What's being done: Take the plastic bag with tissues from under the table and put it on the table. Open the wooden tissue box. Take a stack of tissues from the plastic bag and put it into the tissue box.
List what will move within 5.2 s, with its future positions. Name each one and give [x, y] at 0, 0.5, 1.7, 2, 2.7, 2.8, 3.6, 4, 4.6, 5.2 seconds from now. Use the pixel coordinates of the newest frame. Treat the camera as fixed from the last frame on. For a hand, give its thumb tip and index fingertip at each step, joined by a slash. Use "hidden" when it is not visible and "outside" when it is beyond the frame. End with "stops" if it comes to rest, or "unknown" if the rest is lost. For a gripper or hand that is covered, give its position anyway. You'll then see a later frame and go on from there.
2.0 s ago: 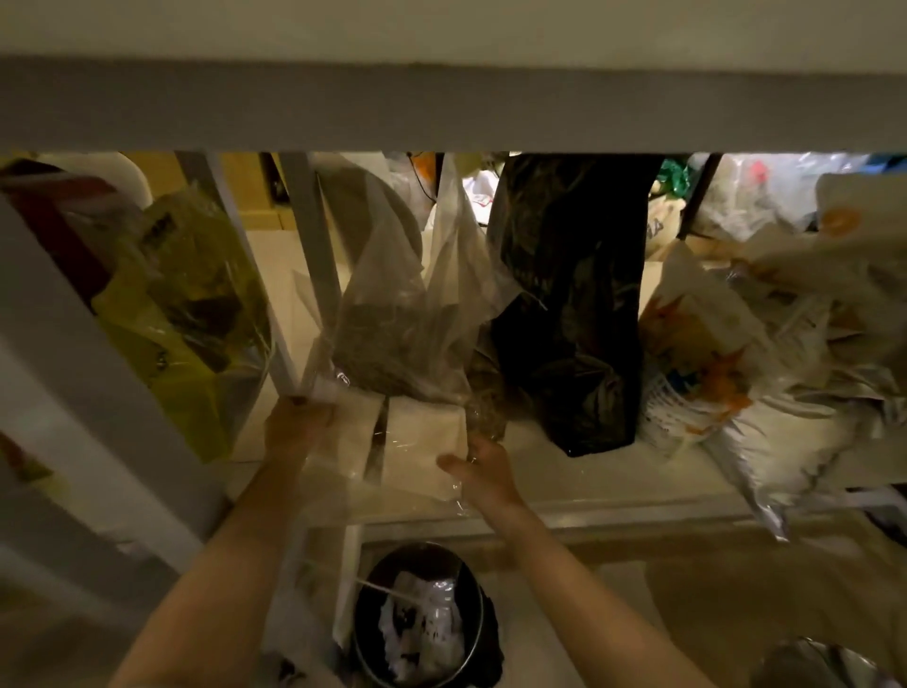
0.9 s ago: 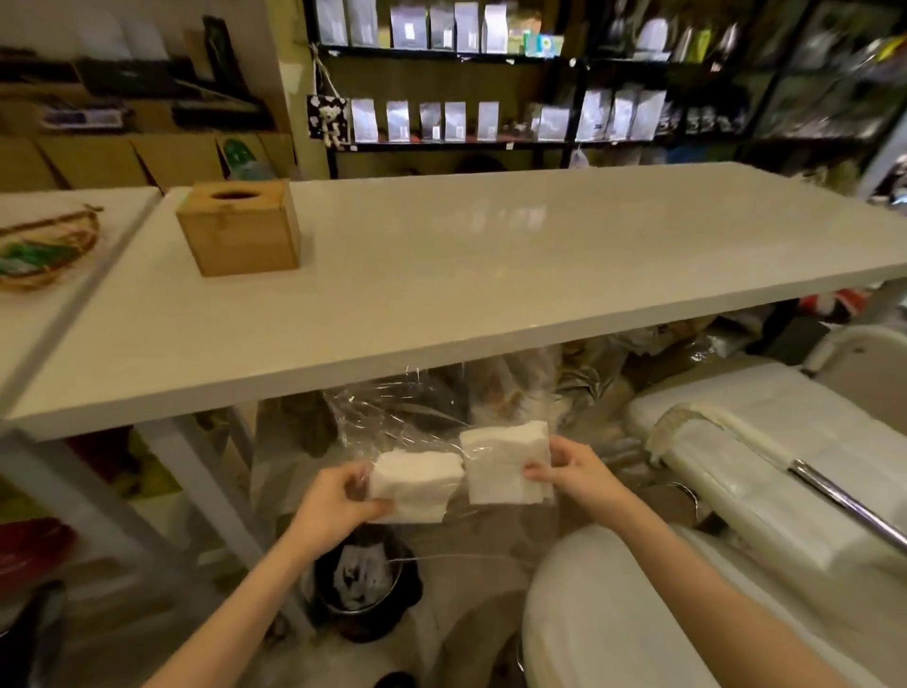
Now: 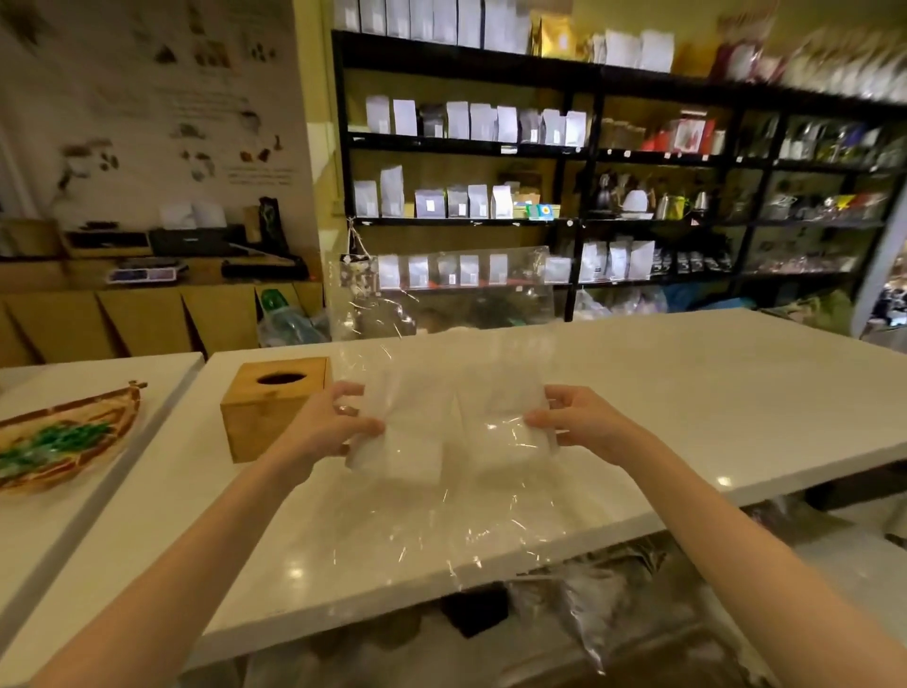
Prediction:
clear plastic bag: [451, 426] [431, 412] [417, 421] [417, 421] [417, 421] [417, 421] [417, 421] [440, 444] [453, 440] [443, 430]
stack of white tissues: [503, 421] [467, 404] [460, 394] stops
wooden tissue box lid with oval hole: [279, 379] [279, 379] [279, 379] [281, 378] [281, 341] stops
left hand: [388, 425]/[369, 391] [384, 411]/[355, 350] [314, 368]/[293, 322] [277, 405]/[255, 360] [256, 311]/[256, 346] [251, 313]/[262, 340] [379, 353]/[384, 342] [453, 462]/[463, 437] [452, 458]/[463, 453] [417, 383]/[424, 378]
right hand: [523, 418]/[519, 397] [484, 413]/[506, 403] [349, 373]/[344, 332] [298, 403]/[304, 355] [298, 302]/[314, 349] [295, 304]/[313, 351] [403, 405]/[441, 400] [425, 413]/[447, 383] [475, 401]/[465, 393] [432, 456]/[420, 415]

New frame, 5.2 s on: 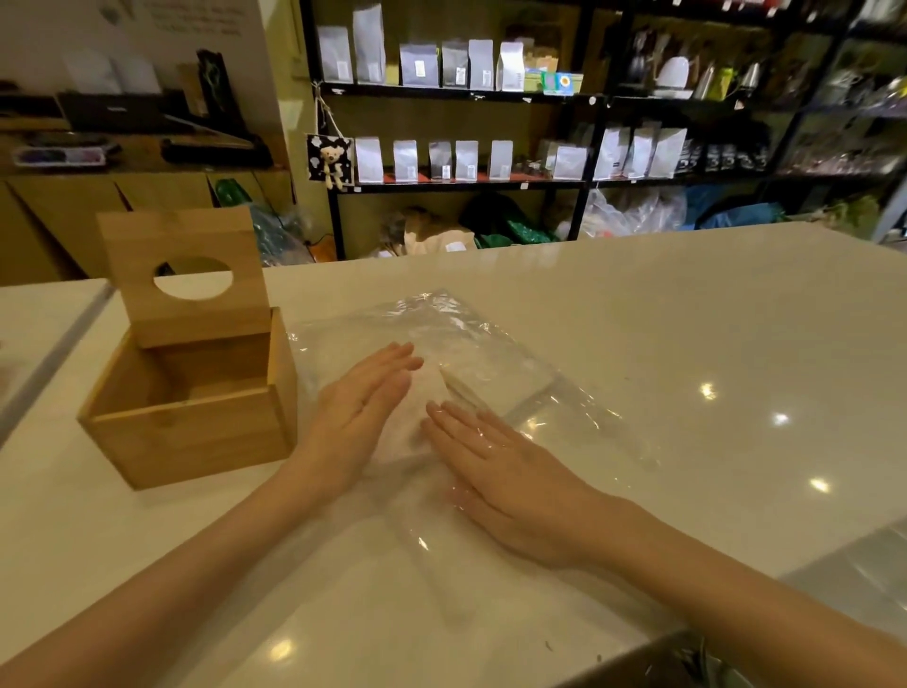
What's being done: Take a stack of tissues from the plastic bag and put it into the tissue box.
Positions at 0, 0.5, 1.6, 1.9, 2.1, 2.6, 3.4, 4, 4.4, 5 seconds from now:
clear plastic bag: [461, 440] [448, 442] [464, 435] [444, 422] stops
stack of white tissues: [404, 418] [416, 422] [531, 580] [532, 477] [475, 417] [288, 365] [191, 351] [204, 368] [207, 374] [225, 384]
left hand: [421, 372]/[429, 353] [370, 394]/[371, 378] [417, 413]/[405, 358] [468, 466]/[521, 425] [428, 395]/[439, 433] [224, 302]/[247, 317] [129, 309]/[130, 323] [153, 327]/[143, 332] [171, 340]/[142, 352] [179, 366]/[150, 364]
right hand: [445, 481]/[423, 413] [416, 486]/[402, 420] [603, 654]/[566, 594] [634, 483]/[585, 453] [550, 396]/[495, 385] [342, 315]/[323, 322] [226, 297]/[234, 304] [237, 326]/[255, 326] [248, 343]/[263, 335] [264, 342]/[258, 331]

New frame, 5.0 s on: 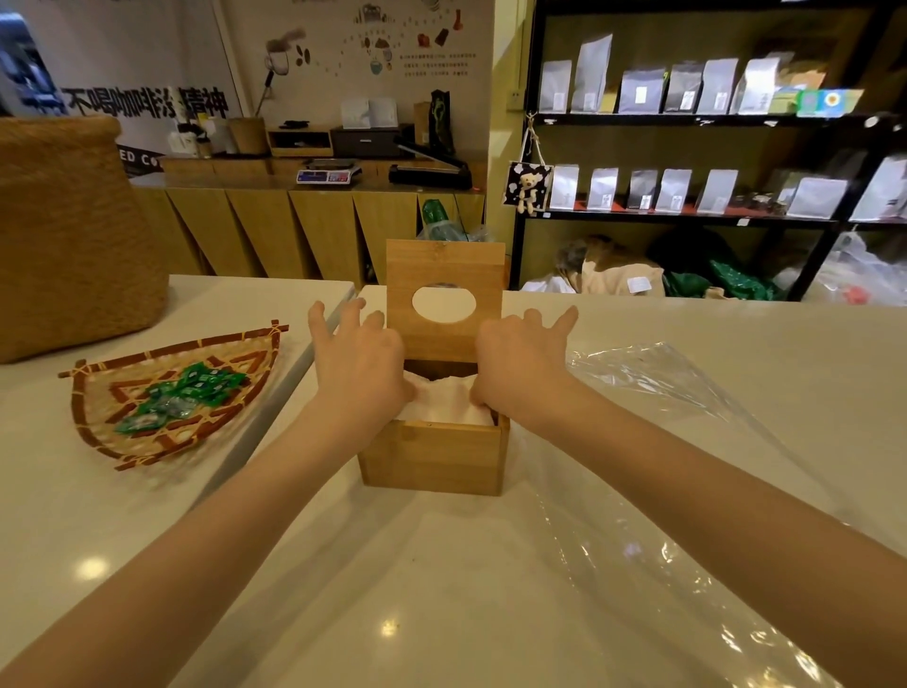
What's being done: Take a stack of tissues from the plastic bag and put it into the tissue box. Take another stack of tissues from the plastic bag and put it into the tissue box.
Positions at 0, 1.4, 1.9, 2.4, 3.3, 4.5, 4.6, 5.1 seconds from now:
clear plastic bag: [666, 511] [666, 511] [666, 511] [680, 549] [656, 541] [648, 504] [653, 506] [659, 529]
stack of white tissues: [736, 468] [736, 468] [736, 468] [736, 468] [744, 463] outside outside outside
left hand: [412, 378]/[391, 371] [401, 392]/[395, 374] outside [837, 641]/[864, 584] [674, 453]/[686, 413] [668, 459]/[688, 429] [689, 459]/[695, 424] [782, 349]/outside
right hand: [487, 372]/[489, 362] [456, 412]/[465, 391] [879, 501]/[833, 466] outside [724, 536]/[732, 465] outside outside outside

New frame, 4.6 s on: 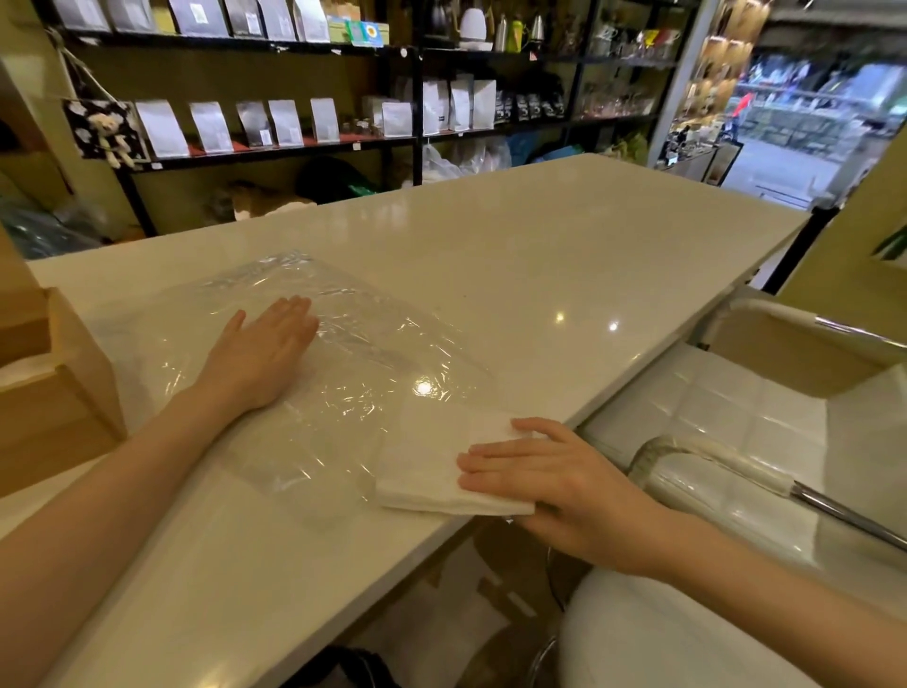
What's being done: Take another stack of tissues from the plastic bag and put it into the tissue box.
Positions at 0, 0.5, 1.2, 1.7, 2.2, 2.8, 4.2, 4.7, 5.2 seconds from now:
stack of white tissues: [453, 460] [394, 300] [214, 275] [185, 331] [184, 357] outside outside outside outside
left hand: [304, 324]/[307, 298] [259, 192]/[366, 260] [76, 269]/[233, 291] [165, 315]/[219, 324] [165, 326]/[230, 346] outside outside outside outside
right hand: [494, 503]/[455, 468] [446, 271]/[415, 254] [246, 243]/[200, 210] [262, 385]/[199, 313] [244, 332]/[199, 287] [28, 265]/[11, 266] [8, 316]/[14, 319] [30, 326]/[54, 338] [3, 377]/[2, 342]

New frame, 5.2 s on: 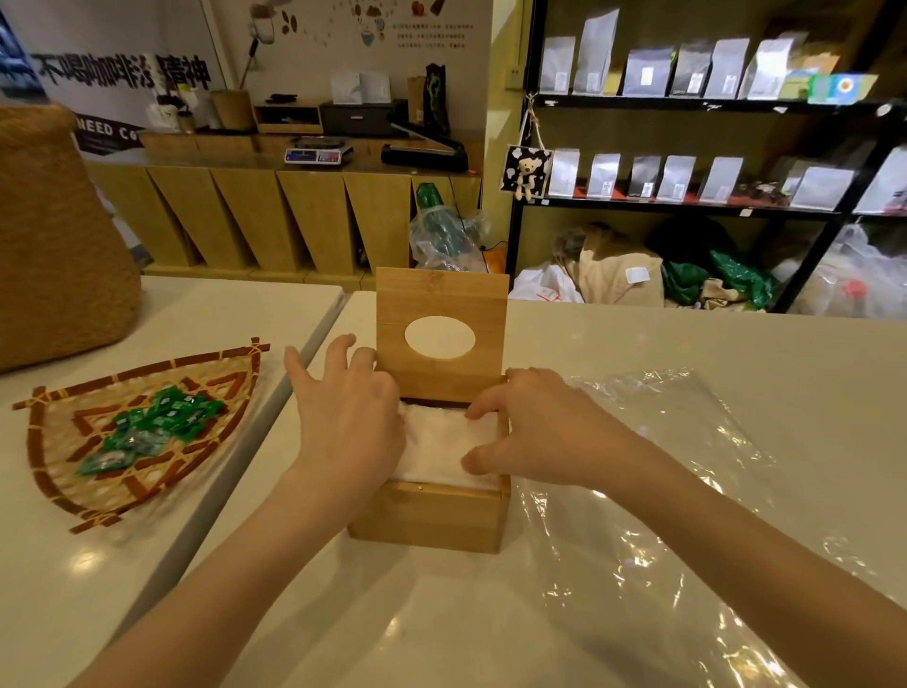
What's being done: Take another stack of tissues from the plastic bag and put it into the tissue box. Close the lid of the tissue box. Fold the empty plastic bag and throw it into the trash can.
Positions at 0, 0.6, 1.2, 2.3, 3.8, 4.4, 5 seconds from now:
clear plastic bag: [673, 525] [673, 525] [673, 525] [673, 525] [673, 525] [672, 579] [701, 578]
wooden tissue box lid with oval hole: [439, 336] [439, 336] [439, 336] [437, 337] [436, 439] stops
left hand: [399, 399]/[386, 402] [383, 462]/[399, 405] [427, 443]/[420, 402] [406, 338]/[397, 220] [467, 494]/[449, 404] [611, 561]/[558, 486] [588, 497]/[591, 433]
right hand: [458, 465]/[461, 416] [485, 481]/[484, 439] [455, 448]/[473, 433] [468, 312]/[471, 252] [525, 479]/[494, 425] [792, 533]/[823, 530] [865, 528]/[881, 485]

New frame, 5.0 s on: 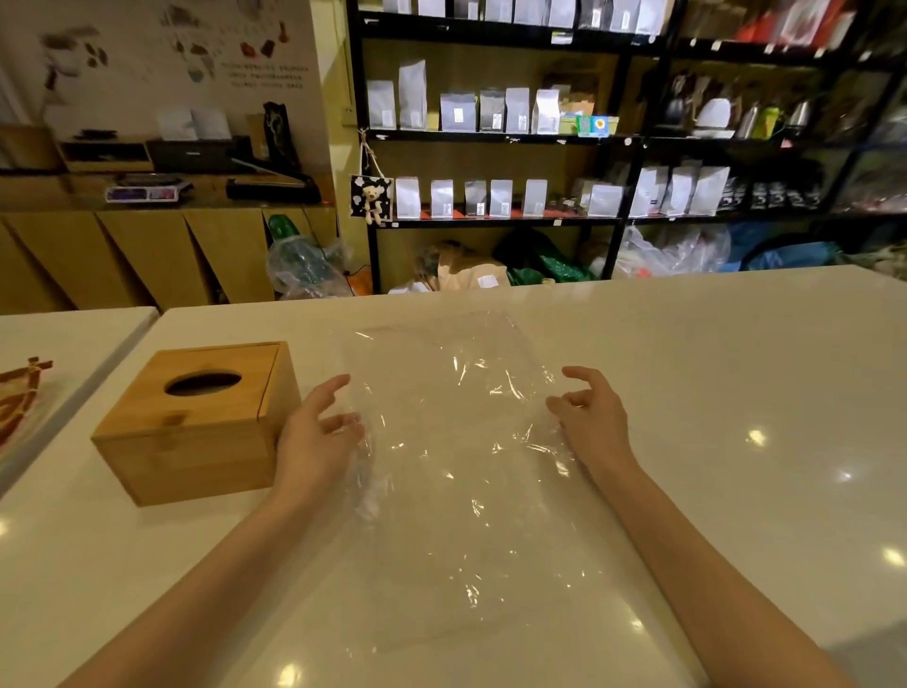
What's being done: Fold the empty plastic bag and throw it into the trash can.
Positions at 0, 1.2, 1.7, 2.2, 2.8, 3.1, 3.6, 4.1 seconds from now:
clear plastic bag: [461, 468] [459, 401] [441, 370] [480, 273] [458, 376] [452, 382] [464, 373] [440, 597]
left hand: [362, 424]/[353, 370] [340, 292]/[340, 273] [406, 235]/[412, 208] [379, 288]/[395, 270] [372, 302]/[371, 256] [383, 323]/[385, 302] [390, 350]/[389, 352] [340, 623]/[352, 616]
right hand: [552, 401]/[559, 371] [590, 300]/[591, 295] [475, 311]/[463, 268] [546, 243]/[534, 242] [548, 295]/[535, 263] [527, 338]/[521, 295] [537, 279]/[522, 286] [432, 396]/[416, 422]

